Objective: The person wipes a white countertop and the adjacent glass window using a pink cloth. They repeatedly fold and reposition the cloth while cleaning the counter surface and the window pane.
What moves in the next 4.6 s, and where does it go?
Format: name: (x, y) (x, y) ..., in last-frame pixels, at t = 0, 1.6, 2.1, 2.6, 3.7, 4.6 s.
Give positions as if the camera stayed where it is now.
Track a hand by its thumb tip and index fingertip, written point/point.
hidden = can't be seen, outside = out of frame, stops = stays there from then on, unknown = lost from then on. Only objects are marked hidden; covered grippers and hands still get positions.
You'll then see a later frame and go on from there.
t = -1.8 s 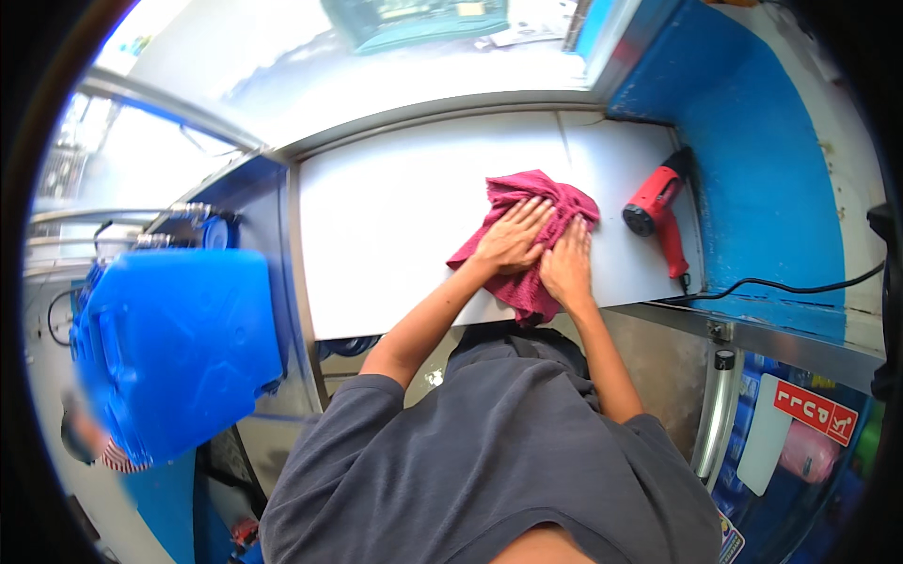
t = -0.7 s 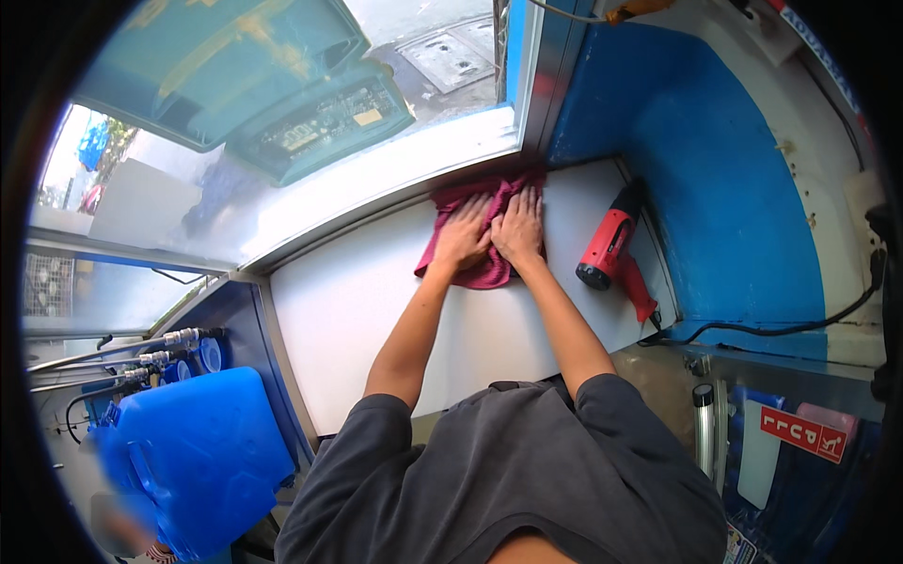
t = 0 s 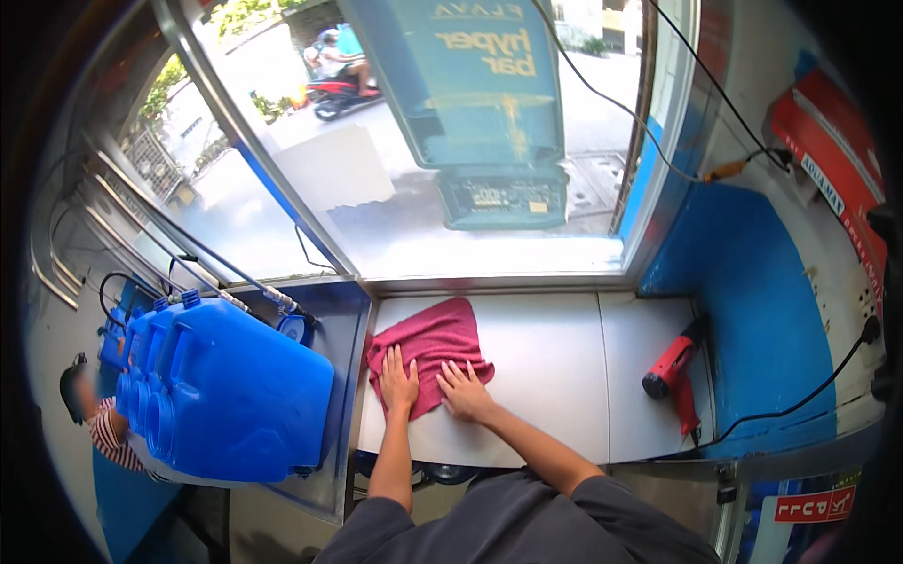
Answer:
pink cloth: (427, 352) (521, 404) (415, 407) (410, 415) (583, 426) (612, 412)
left hand: (413, 362)/(395, 345) (513, 412)/(499, 380) (409, 431)/(378, 419) (380, 442)/(377, 435) (567, 463)/(571, 431) (631, 416)/(638, 389)
right hand: (444, 399)/(439, 372) (518, 424)/(524, 393) (422, 452)/(407, 422) (402, 458)/(383, 438) (587, 436)/(614, 410) (668, 387)/(684, 363)

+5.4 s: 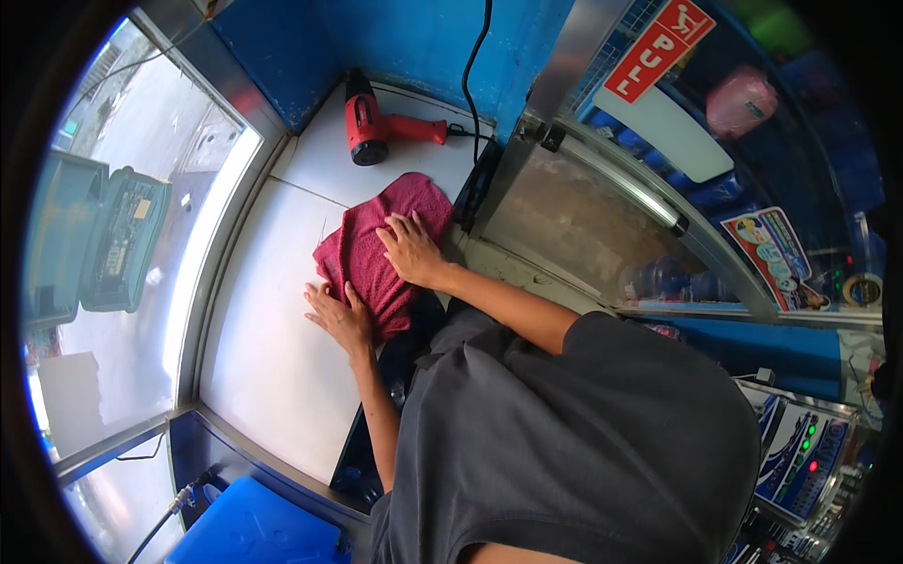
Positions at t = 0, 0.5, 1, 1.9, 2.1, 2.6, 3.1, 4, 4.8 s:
pink cloth: (378, 254) (388, 289) (441, 299) (588, 208) (582, 209) (568, 201) (575, 188) (551, 178) (542, 185)
left hand: (345, 287)/(319, 279) (371, 310)/(347, 300) (461, 320)/(461, 310) (566, 305)/(562, 289) (589, 278)/(591, 269) (558, 195)/(572, 201) (603, 196)/(609, 205) (602, 194)/(605, 193) (582, 199)/(580, 194)
right hand: (384, 254)/(380, 227) (409, 274)/(407, 269) (438, 292)/(422, 291) (606, 182)/(588, 172) (598, 182)/(582, 173) (582, 212)/(574, 198) (597, 233)/(604, 200) (600, 267)/(601, 251) (591, 255)/(590, 238)

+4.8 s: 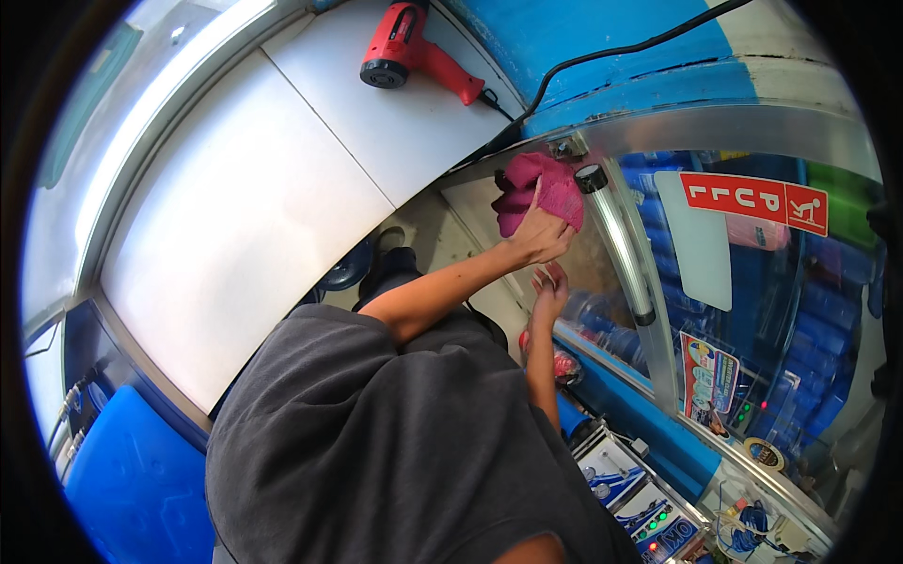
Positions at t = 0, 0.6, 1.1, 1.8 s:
left hand: (570, 232)/(570, 224) (568, 239)/(569, 228) (565, 228)/(574, 205) (561, 224)/(576, 191)

